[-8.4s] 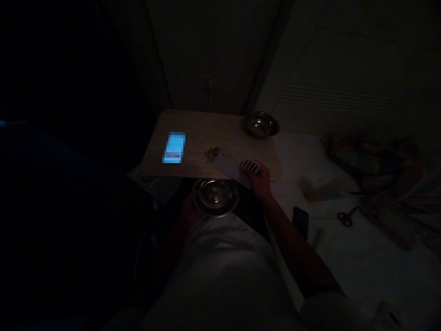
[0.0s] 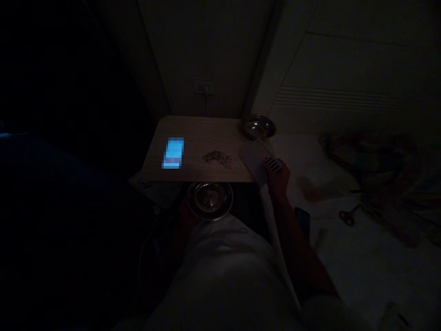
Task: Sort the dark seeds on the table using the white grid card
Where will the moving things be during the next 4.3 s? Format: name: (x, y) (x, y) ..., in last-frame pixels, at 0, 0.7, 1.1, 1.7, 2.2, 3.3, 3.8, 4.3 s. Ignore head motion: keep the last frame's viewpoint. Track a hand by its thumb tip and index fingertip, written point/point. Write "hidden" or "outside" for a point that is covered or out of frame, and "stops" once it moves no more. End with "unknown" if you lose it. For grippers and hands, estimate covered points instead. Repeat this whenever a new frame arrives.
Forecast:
white grid card: (258, 161) (256, 169) (255, 172) (257, 170) (254, 172) (250, 182) (254, 173) (251, 173)
steel bowl with light grains: (210, 200) (220, 199) stops
left hand: (190, 194)/(195, 190) (204, 199)/(207, 193) (209, 203)/(212, 196) (210, 202)/(212, 194) (209, 206)/(208, 195) (211, 202)/(211, 194) (207, 208)/(206, 197) (210, 209)/(208, 200)
right hand: (264, 164)/(267, 162) (265, 171)/(264, 167) (264, 175)/(262, 172) (265, 173)/(263, 169) (262, 175)/(261, 171) (260, 183)/(260, 179) (262, 176)/(262, 172) (261, 176)/(261, 172)

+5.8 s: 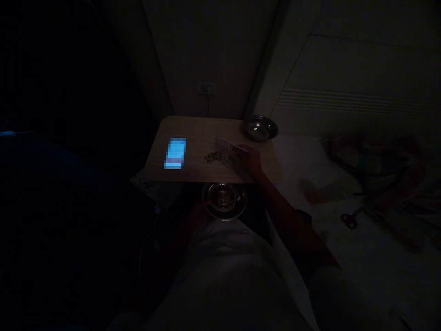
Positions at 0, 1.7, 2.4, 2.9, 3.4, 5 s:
white grid card: (230, 151) (218, 157) (230, 161) (239, 159) (235, 158) (235, 168)
pile of dark seeds: (214, 157) (205, 164) (207, 162) (214, 163) (213, 163) (207, 162)
left hand: (212, 201)/(214, 196) (208, 200)/(211, 195) (206, 200)/(208, 195) (202, 193)/(208, 189) (200, 193)/(206, 188) (201, 195)/(202, 186)
right hand: (236, 153)/(233, 148) (226, 160)/(226, 154) (237, 162)/(238, 157) (246, 158)/(247, 153) (242, 161)/(242, 157) (242, 171)/(240, 166)

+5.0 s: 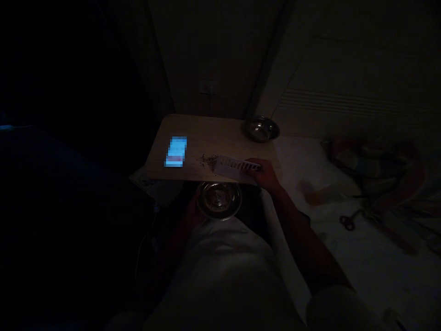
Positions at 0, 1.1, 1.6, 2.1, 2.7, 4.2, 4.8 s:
white grid card: (236, 168) (245, 165) (246, 166) (244, 172) stops
right hand: (243, 171)/(242, 167) (253, 168)/(252, 164) (253, 169)/(252, 164) (251, 175)/(250, 171) (254, 175)/(252, 170) (250, 170)/(248, 168) (251, 173)/(248, 170)

